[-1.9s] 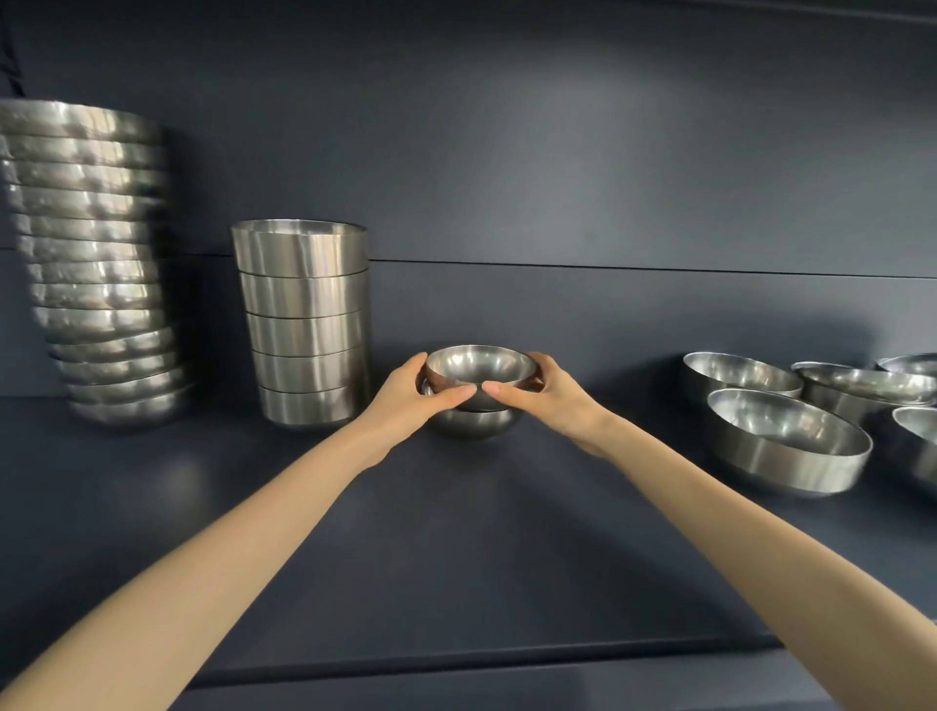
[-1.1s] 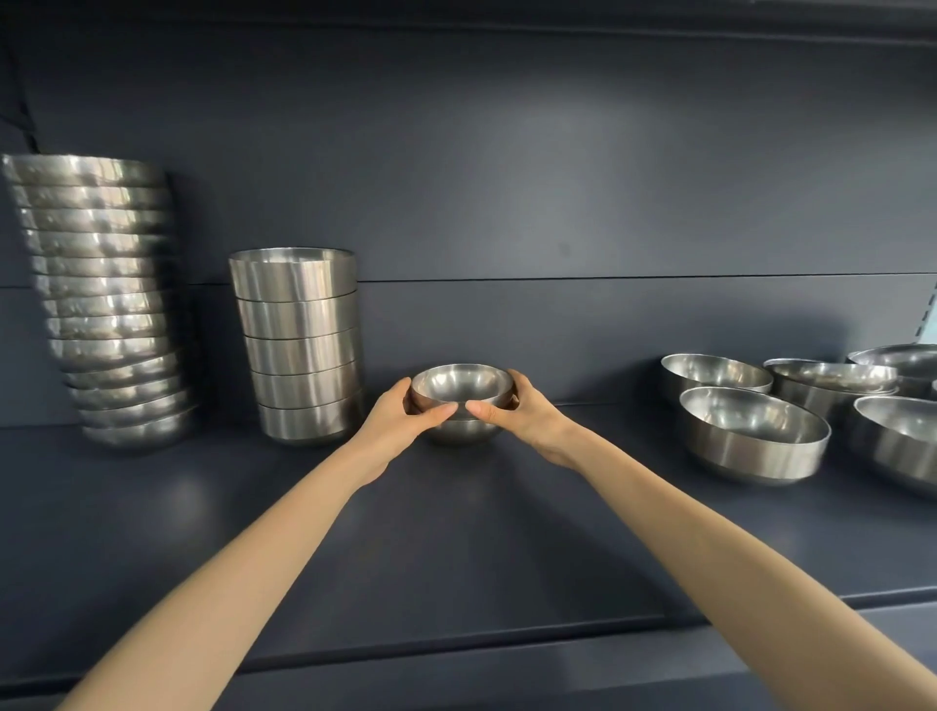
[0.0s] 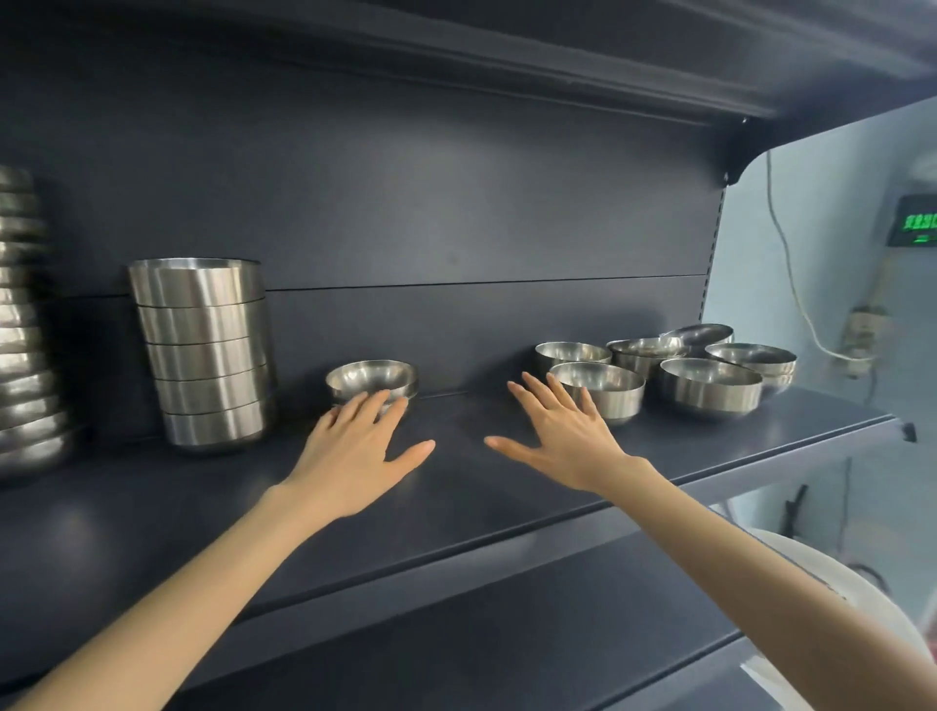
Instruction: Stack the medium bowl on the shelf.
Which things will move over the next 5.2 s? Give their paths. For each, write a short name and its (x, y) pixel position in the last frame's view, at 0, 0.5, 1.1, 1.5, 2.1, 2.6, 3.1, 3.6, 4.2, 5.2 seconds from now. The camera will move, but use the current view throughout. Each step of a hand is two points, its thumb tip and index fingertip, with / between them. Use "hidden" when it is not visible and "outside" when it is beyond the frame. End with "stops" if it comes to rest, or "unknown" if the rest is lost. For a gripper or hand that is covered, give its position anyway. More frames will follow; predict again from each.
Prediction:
large straight-sided steel bowl: (605, 391) (605, 391) (605, 391) (600, 390) (567, 399) (508, 402) (405, 312) (198, 197) (196, 244) (196, 247)
left hand: (432, 436)/(403, 387) (566, 398)/(532, 356) (614, 392)/(554, 355) (613, 394)/(557, 375) (591, 404)/(515, 376) (523, 411)/(471, 382) (391, 316)/(365, 278) (167, 173)/(149, 180) (175, 228)/(150, 236) (177, 252)/(135, 239)
right hand: (489, 438)/(511, 374) (612, 410)/(624, 352) (620, 403)/(623, 344) (607, 408)/(615, 363) (594, 414)/(580, 370) (528, 418)/(535, 371) (418, 323)/(443, 284) (178, 186)/(245, 176) (181, 232)/(232, 220) (216, 271)/(272, 230)

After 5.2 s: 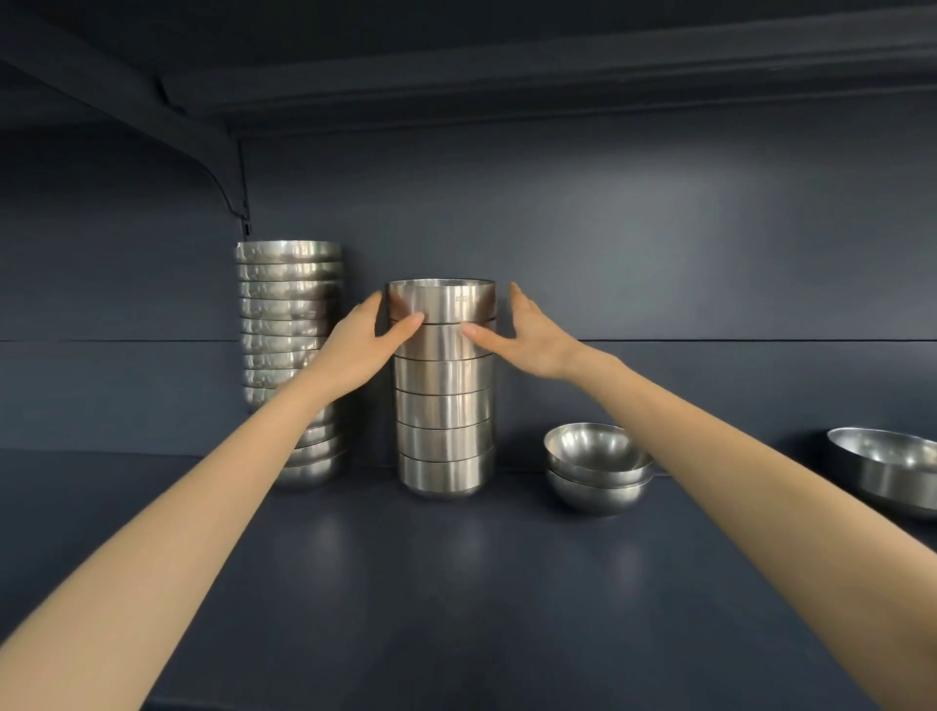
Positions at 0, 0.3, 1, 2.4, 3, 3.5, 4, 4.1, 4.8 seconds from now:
large straight-sided steel bowl: (886, 469) (886, 469) (886, 469) (875, 468) (874, 469) (866, 444) (795, 406) (769, 402) (533, 277)
left hand: (433, 312)/(400, 297) (441, 387)/(407, 336) (625, 507)/(575, 420) (834, 448)/(788, 416) (857, 474)/(814, 441) (877, 456)/(796, 402) (787, 414)/(712, 361) (752, 405)/(679, 349) (509, 271)/(461, 218)
right hand: (460, 329)/(510, 284) (508, 395)/(537, 329) (738, 537)/(785, 450) (897, 482)/outside (892, 492)/outside (883, 472)/(916, 421) (813, 432)/(841, 376) (783, 428)/(813, 379) (528, 288)/(588, 247)

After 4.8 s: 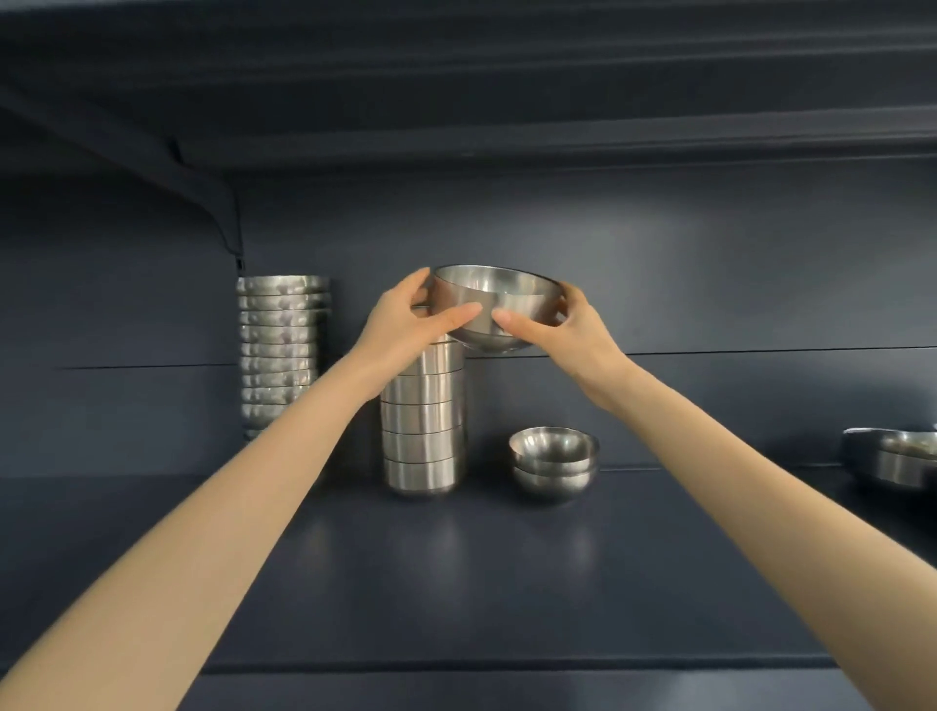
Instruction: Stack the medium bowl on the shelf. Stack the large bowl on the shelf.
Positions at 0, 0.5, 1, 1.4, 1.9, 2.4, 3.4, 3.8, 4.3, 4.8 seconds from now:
large straight-sided steel bowl: (495, 306) (432, 264) (423, 294) stops
left hand: (477, 302)/(438, 261) (416, 258)/(392, 238) (408, 289)/(387, 279) (406, 297)/(383, 276) (403, 308)/(381, 281) (405, 314)/(383, 297) (451, 459)/(434, 405) (559, 489)/(529, 436) (784, 477)/(742, 426) outside
right hand: (491, 315)/(537, 282) (432, 259)/(472, 243) (423, 287)/(457, 276) (426, 305)/(456, 286) (419, 305)/(455, 284) (432, 315)/(456, 290) (561, 473)/(586, 413) (688, 519)/(722, 453) outside outside

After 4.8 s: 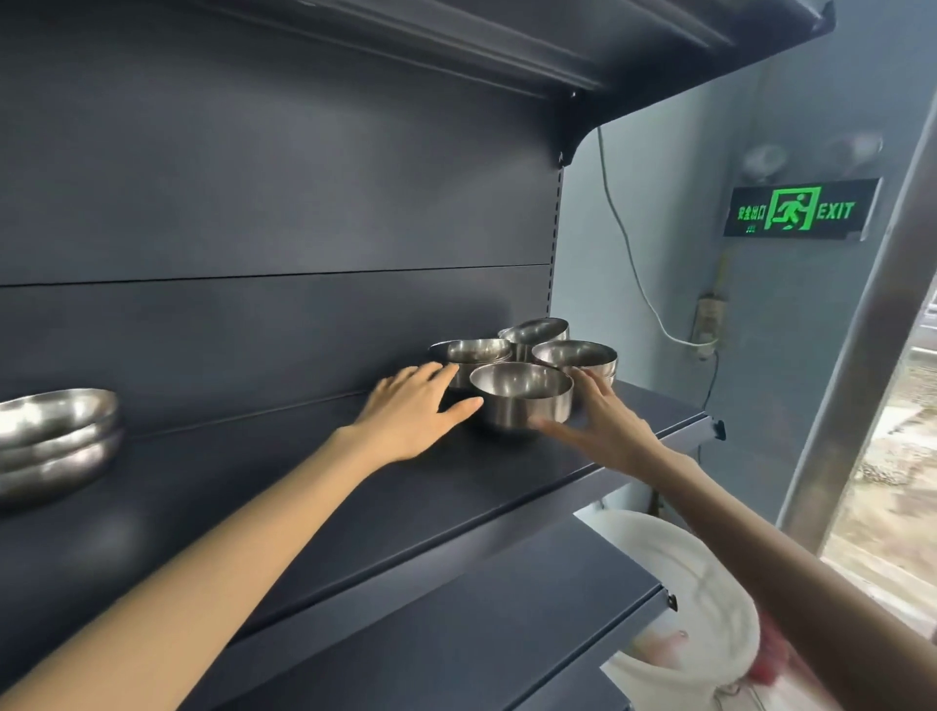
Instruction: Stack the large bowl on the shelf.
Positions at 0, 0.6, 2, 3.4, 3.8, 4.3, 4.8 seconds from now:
large straight-sided steel bowl: (521, 396) (513, 398) (200, 439) (232, 418) (230, 387) outside outside
left hand: (479, 396)/(454, 356) (513, 411)/(466, 380) (170, 463)/(149, 427) (81, 452)/outside (26, 419)/outside outside outside
right hand: (527, 419)/(568, 363) (517, 417)/(548, 378) (197, 465)/(265, 397) (218, 436)/(284, 383) (210, 397)/(271, 350) outside/(73, 181) outside

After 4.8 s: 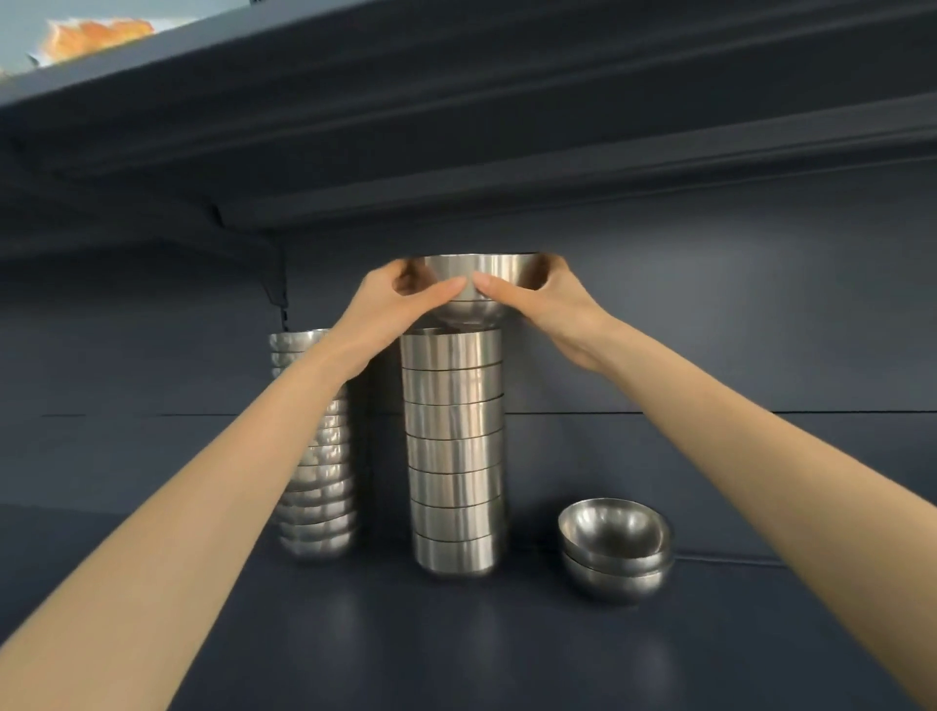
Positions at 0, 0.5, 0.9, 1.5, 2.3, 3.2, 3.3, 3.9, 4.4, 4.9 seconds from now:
large straight-sided steel bowl: (476, 286) (448, 306) stops
left hand: (463, 282)/(444, 279) (433, 301)/(419, 287) (436, 314)/(421, 296) (433, 349)/(409, 323) (420, 397)/(394, 365) outside/(754, 572) outside/(799, 573) outside outside outside
right hand: (474, 272)/(529, 252) (433, 293)/(489, 275) (434, 311)/(489, 297) (441, 343)/(491, 331) (489, 416)/(532, 369) outside outside outside outside outside

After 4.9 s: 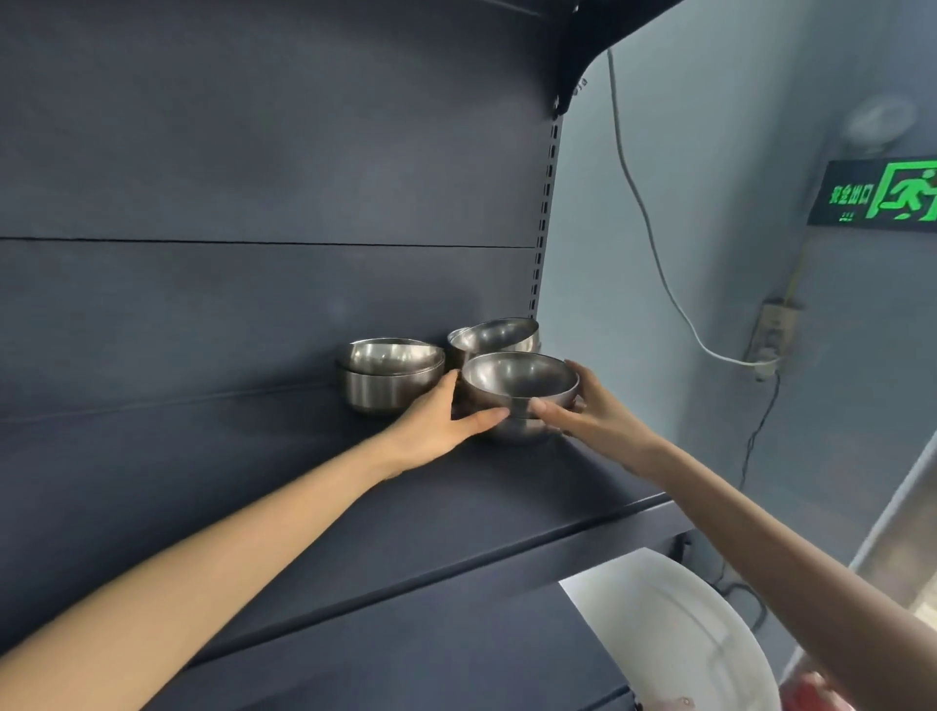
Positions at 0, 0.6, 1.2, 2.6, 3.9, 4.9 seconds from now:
nested pair of medium steel bowls: (518, 396) (519, 385) (309, 398) outside outside outside
left hand: (511, 414)/(476, 380) (518, 408)/(489, 361) (284, 436)/(272, 361) outside outside outside
right hand: (531, 407)/(544, 372) (534, 409)/(546, 355) (327, 421)/(351, 352) outside outside outside

